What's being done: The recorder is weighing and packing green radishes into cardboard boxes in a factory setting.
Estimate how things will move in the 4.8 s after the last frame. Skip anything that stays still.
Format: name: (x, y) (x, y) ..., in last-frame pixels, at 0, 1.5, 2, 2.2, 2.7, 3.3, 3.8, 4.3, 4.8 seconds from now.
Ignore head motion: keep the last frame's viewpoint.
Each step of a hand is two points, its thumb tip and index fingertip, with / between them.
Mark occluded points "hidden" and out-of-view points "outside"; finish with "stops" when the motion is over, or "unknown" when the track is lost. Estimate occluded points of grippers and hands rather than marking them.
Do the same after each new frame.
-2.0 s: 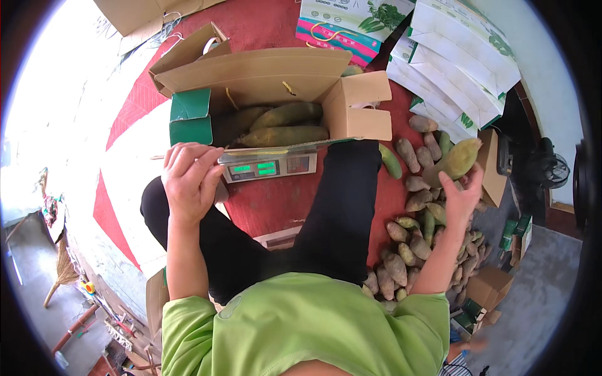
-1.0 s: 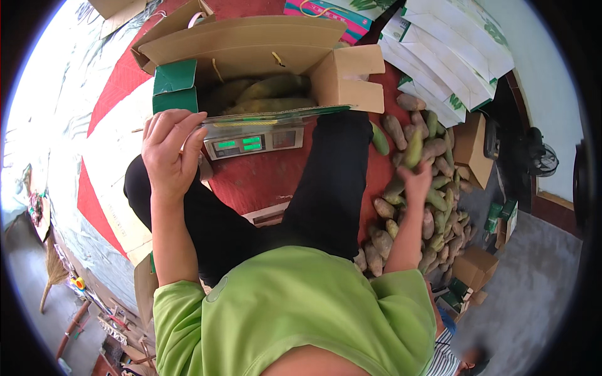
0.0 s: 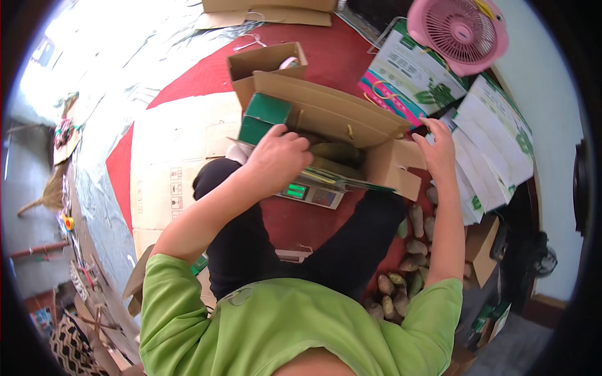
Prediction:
open green-flapped box of green radishes: (329, 146) (141, 212) (139, 236) (140, 235) (140, 235) (140, 235) (140, 235) (142, 234) (158, 260)
open green-flapped box of brownish radishes: (141, 277) (141, 277) (141, 277) (141, 277) (164, 288) (165, 298) (157, 302) stops
left hand: (294, 164)/(297, 163) (118, 254)/(120, 256) (122, 281)/(113, 276) (120, 318)/(111, 321) (157, 332)/(163, 317) (143, 327)/(149, 312) (118, 304)/(111, 302) (132, 264)/(135, 265) (134, 288)/(136, 287)
right hand: (419, 135)/(424, 121) (145, 173)/(145, 168) (143, 222)/(144, 218) (171, 237)/(174, 236) (194, 241)/(190, 234) (204, 278)/(197, 270) (168, 257)/(163, 253) (169, 236)/(166, 237) (184, 286)/(182, 283)

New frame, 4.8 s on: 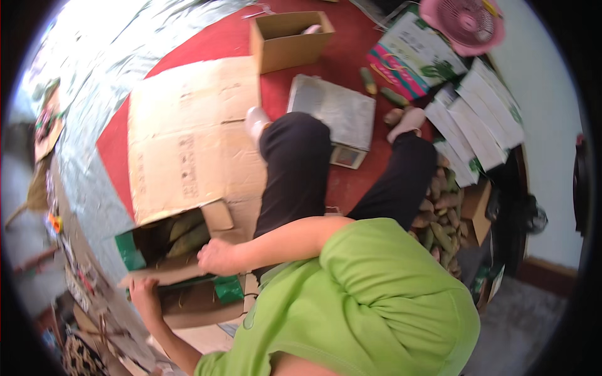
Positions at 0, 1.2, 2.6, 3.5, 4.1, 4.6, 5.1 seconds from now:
white and green printed radish gift box: (492, 103) (492, 103) (508, 121) (510, 125) (527, 127) (505, 91) (450, 52)
left hand: (154, 282)/(155, 281) (381, 134)/(389, 126) (399, 115)/(407, 106) (493, 133)/(504, 121) (469, 160)/(490, 149) (483, 70)/(487, 34) (480, 62)/(476, 48)
right hand: (216, 266)/(213, 263) (426, 97)/(426, 95) (486, 126)/(481, 123) (492, 146)/(482, 136) (500, 155)/(495, 136) (474, 119)/(465, 105) (419, 89)/(409, 81)

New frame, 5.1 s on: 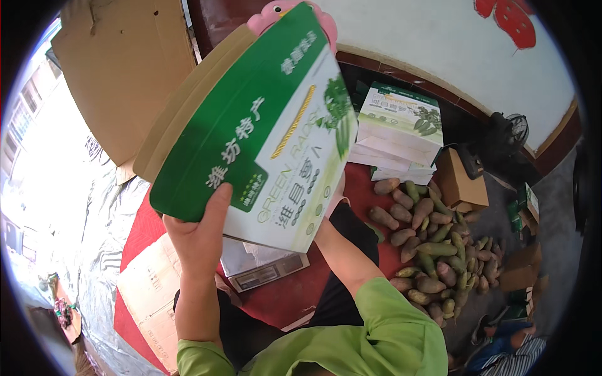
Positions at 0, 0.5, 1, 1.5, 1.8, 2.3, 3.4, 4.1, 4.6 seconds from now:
long tapered green radish: (372, 292) (372, 292) (372, 292) (372, 292) (372, 292) (372, 292) (372, 292) (372, 292) (367, 304)
white and green printed radish gift box: (259, 141) (244, 211) (266, 218) (246, 226) (247, 229) (257, 234) (256, 237) (243, 232) (237, 228)
left hand: (222, 185)/(211, 173) (221, 247)/(222, 237) (233, 272)/(237, 264) (203, 279)/(205, 270) (186, 283)/(188, 266) (202, 282)/(209, 259) (194, 272)/(194, 268) (197, 269)/(197, 267) (188, 264)/(187, 265)
right hand: (292, 175)/(284, 171) (326, 171)/(319, 174) (329, 172)/(324, 175) (299, 226)/(298, 222) (281, 255)/(281, 250) (273, 251)/(275, 252) (253, 245)/(261, 246) (334, 219)/(338, 217) (365, 304)/(365, 305)

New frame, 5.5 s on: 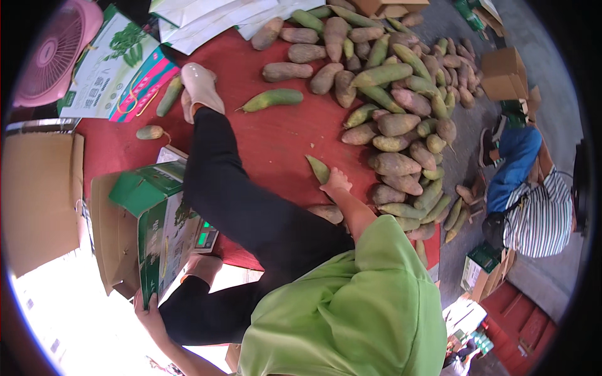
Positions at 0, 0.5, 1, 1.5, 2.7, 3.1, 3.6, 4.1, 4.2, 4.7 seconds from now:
long tapered green radish: (321, 173) (328, 163) (232, 81) (97, 260) hidden hidden hidden hidden hidden (157, 215)
white and green printed radish gift box: (146, 230) (143, 233) (132, 238) (129, 237) (144, 218) (140, 219) (140, 222) (140, 223) (145, 225) (132, 228)
plump brown radish: (398, 124) (398, 124) (398, 124) (398, 124) (398, 124) (398, 122) (392, 122) (382, 123) (380, 121) (332, 102)
left hand: (153, 298)/(147, 289) (153, 290)/(150, 286) (152, 285)/(151, 277) (151, 283)/(149, 277) (144, 280)/(139, 273) (141, 283)/(136, 274) (141, 287)/(137, 280) (142, 288)/(138, 282) (143, 289)/(137, 282) (152, 286)/(148, 281)
right hand: (320, 188)/(332, 172) (327, 175)/(336, 158) (247, 95)/(245, 58) (124, 246)/(102, 228) (283, 130)/(284, 122) (385, 141)/(382, 126) (390, 127)/(384, 115) (371, 136)/(364, 122) (369, 136)/(362, 121) (332, 110)/(339, 83)

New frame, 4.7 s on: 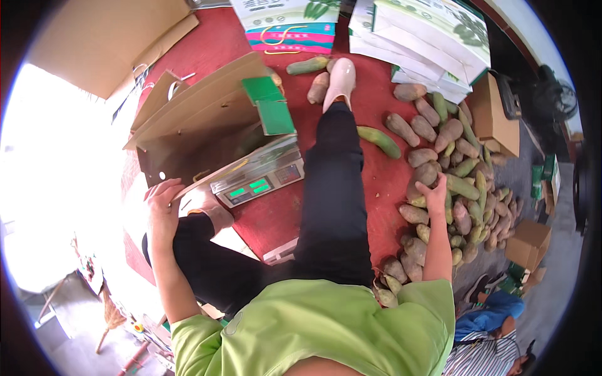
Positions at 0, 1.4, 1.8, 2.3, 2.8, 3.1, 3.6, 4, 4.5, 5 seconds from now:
white and green printed radish gift box: (212, 132) (208, 143) (225, 134) (218, 132) (211, 131) (211, 132) (212, 133) (213, 131) (218, 139) (213, 132)
plump brown radish: (423, 180) hidden hidden hidden hidden hidden hidden (210, 147) stops
large brown-green radish with pink tip: (469, 253) (469, 253) (469, 253) (469, 253) (470, 251) (469, 248) (471, 250) (473, 193) (240, 97) (230, 144)
left hand: (179, 195)/(180, 187) (178, 193)/(181, 184) (174, 183)/(173, 177) (168, 178)/(166, 173) (161, 178)/(159, 175) (157, 182)/(155, 177) (176, 187)/(176, 184) (180, 195)/(183, 187) (187, 200)/(187, 190) (182, 195)/(183, 185)
right hand: (419, 184)/(435, 171) (171, 149)/(163, 121) (386, 163)/(390, 146) (435, 252)/(444, 249) (461, 247)/(478, 254) (461, 246)/(478, 247) (463, 252)/(481, 248) (475, 204)/(490, 195) (262, 119)/(253, 55) (229, 139)/(220, 117)

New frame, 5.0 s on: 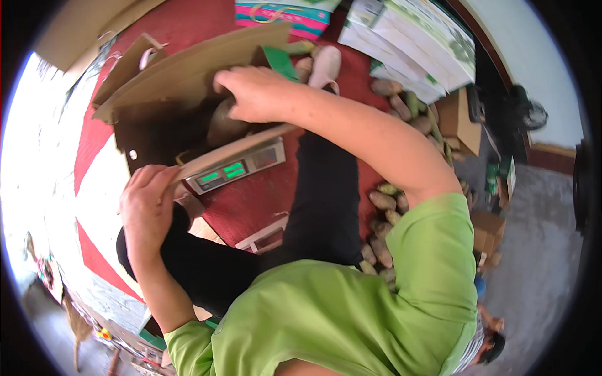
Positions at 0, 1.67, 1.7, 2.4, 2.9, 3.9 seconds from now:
large brown-green radish with pink tip: (227, 122) hidden hidden hidden (247, 127) (247, 127)
thick green radish with pinkish end: hidden (423, 230) (422, 228) (433, 219) (394, 80) (224, 112)
left hand: (170, 184)/(173, 171) (161, 177)/(161, 158) (175, 184)/(177, 165) (318, 207)/(322, 185) (324, 198)/(319, 174) (323, 199)/(325, 176)
right hand: (231, 117)/(219, 90) (414, 238)/(425, 234) (415, 238)/(426, 235) (444, 246)/(439, 240) (470, 98)/(444, 70) (348, 33)/(334, 21)

